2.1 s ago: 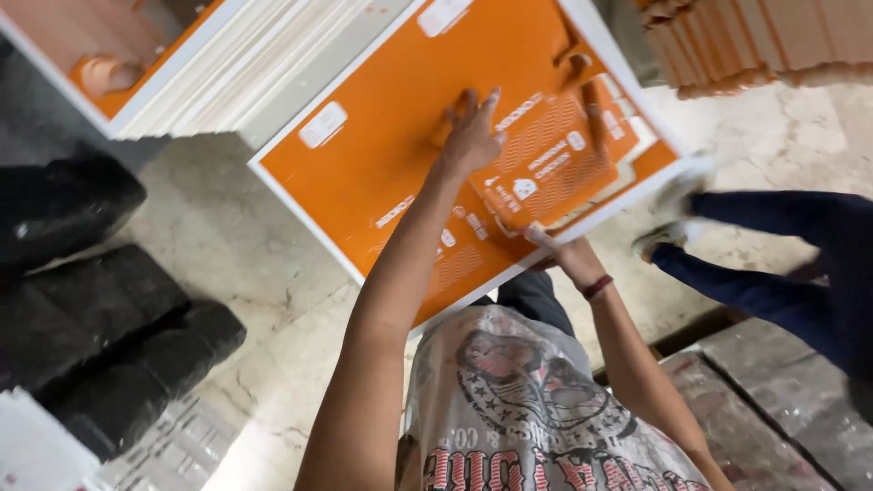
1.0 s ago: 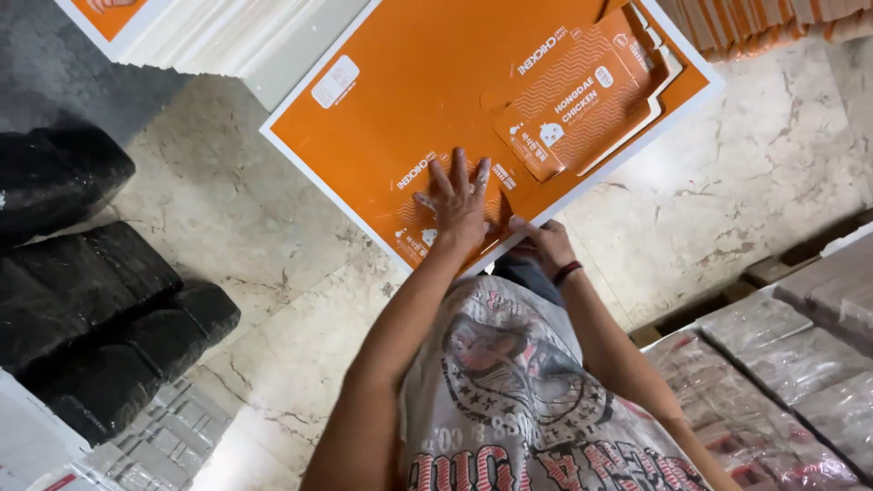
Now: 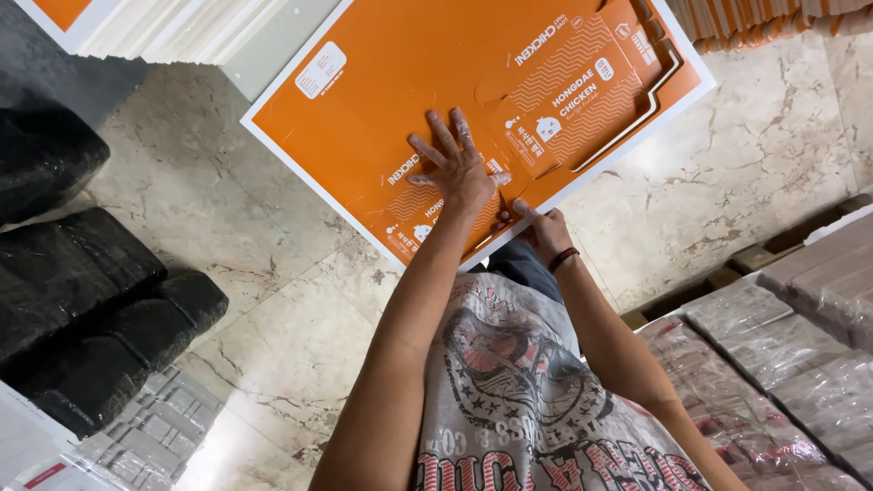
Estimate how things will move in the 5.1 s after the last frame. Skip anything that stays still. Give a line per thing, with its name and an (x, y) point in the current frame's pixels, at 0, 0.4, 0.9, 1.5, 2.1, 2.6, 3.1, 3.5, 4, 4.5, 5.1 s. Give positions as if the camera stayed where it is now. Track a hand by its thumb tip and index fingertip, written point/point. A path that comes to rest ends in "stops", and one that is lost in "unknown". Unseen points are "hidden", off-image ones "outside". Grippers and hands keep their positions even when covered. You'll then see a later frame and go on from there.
bundle of orange die-cut sheets with white border: (477, 98) (466, 99) (483, 81) (468, 90) (448, 112) (470, 122) (462, 100) (472, 90) (456, 92) (450, 107) (445, 99)
left hand: (500, 177)/(453, 113) (492, 187)/(459, 118) (490, 185)/(460, 123) (438, 253)/(422, 181) (420, 243)/(428, 181) (400, 229)/(413, 168) (369, 235)/(385, 228) (360, 220)/(387, 223) (346, 216)/(377, 228) (328, 221)/(358, 232) (370, 236)/(385, 224)
right hand: (504, 193)/(503, 211) (518, 187)/(506, 202) (527, 179)/(542, 205) (462, 254)/(457, 261) (430, 263)/(497, 233) (414, 281)/(410, 290) (404, 285)/(425, 289) (374, 227)/(400, 236) (352, 199)/(388, 217) (347, 201)/(384, 226) (465, 153)/(497, 151)

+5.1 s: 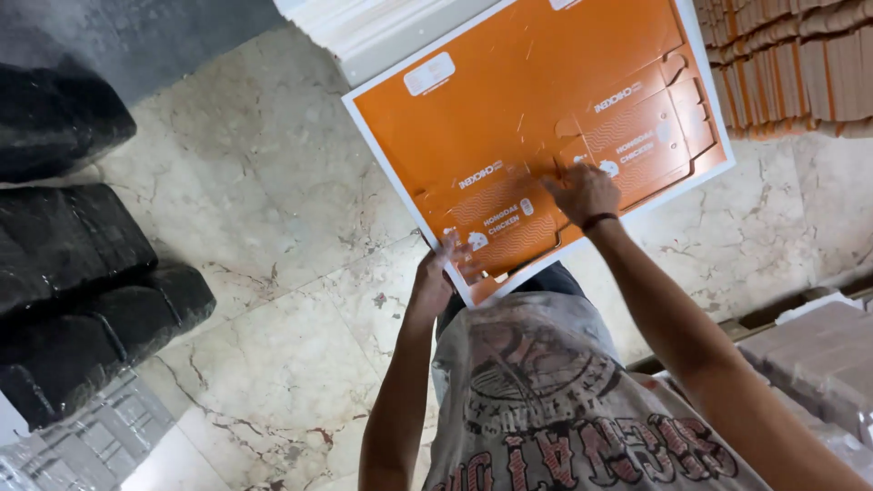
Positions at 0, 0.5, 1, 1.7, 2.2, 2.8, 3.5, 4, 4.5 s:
bundle of orange die-cut sheets with white border: (539, 130) (552, 126) (551, 124) (553, 120) (544, 120) (555, 125) (564, 124) (580, 160) (771, 54)
left hand: (450, 238)/(459, 232) (436, 254)/(405, 241) (531, 150)/(479, 123) (530, 150)/(478, 118) (569, 143)/(557, 172) (541, 134)/(575, 154) (540, 34)/outside (659, 70)/(609, 41) (506, 226)/(509, 204)
right hand: (541, 180)/(566, 185) (560, 202)/(583, 208) (560, 142)/(556, 177) (564, 145)/(559, 182) (585, 137)/(590, 159) (565, 128)/(592, 146) (639, 211)/(630, 230) (623, 240)/(609, 236) unknown

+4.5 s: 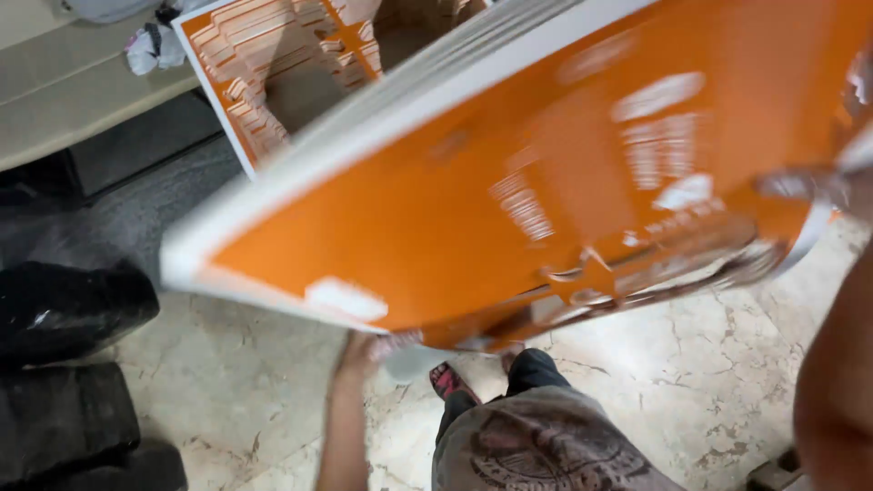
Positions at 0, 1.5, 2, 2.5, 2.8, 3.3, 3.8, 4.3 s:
bundle of orange die-cut sheets with white border: (559, 205) (471, 251) (478, 244) (480, 238) (493, 230) (477, 262) (478, 260) (483, 254)
left hand: (415, 340)/(417, 323) (585, 270)/(542, 235) (573, 275)/(542, 239) (577, 292)/(547, 244) (585, 285)/(555, 242) (514, 330)/(529, 285) (521, 327)/(530, 281) (541, 319)/(535, 292)

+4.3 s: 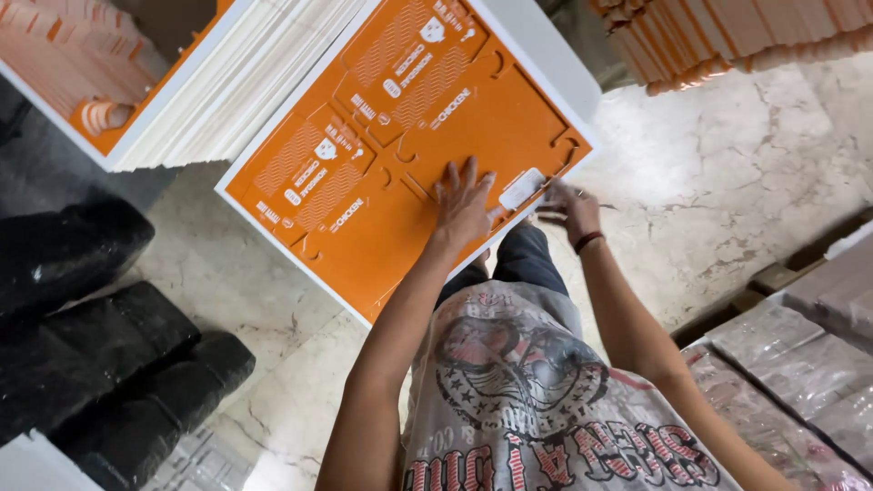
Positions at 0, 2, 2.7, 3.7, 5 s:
bundle of orange die-cut sheets with white border: (402, 157) (408, 154) (469, 135) stops
left hand: (500, 211)/(492, 175) (566, 171)/(568, 146) outside (707, 72)/(683, 26) outside
right hand: (549, 179)/(551, 193) outside outside outside outside

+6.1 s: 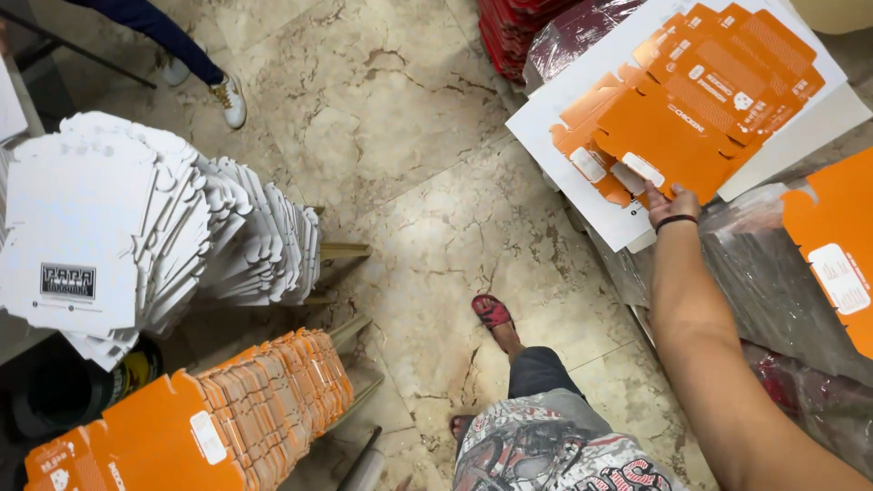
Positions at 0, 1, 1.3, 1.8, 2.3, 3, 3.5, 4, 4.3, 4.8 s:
left hand: (438, 459)/(420, 445) outside outside outside outside outside outside outside outside outside
right hand: (674, 185)/(672, 187) outside outside outside outside outside outside outside outside outside

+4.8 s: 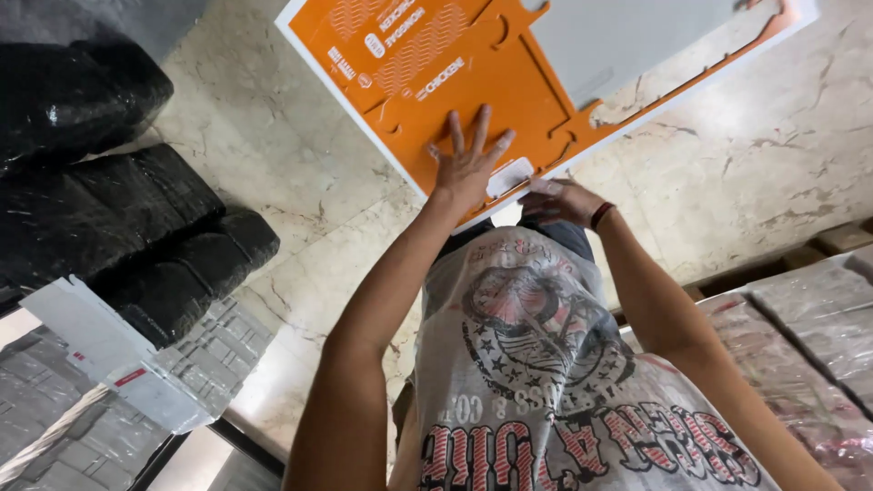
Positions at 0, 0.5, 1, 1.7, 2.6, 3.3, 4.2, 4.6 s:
bundle of orange die-cut sheets with white border: (539, 34) (523, 53) (519, 53) (515, 17) outside outside (596, 18) outside
bunch of orange chicken box blanks: hidden hidden hidden hidden (445, 74) (434, 77) (477, 109) (477, 109)
left hand: (476, 184)/(508, 134) (468, 201)/(505, 159) (444, 179)/(496, 161) (402, 142)/(353, 101) (386, 142)/(366, 102) (350, 173)/(337, 113) (384, 145)/(362, 78) (306, 200)/(248, 115)
right hand: (527, 181)/(525, 191) (467, 205)/(467, 202) (448, 224)/(448, 224) (709, 117)/(752, 94) outside outside outside unknown

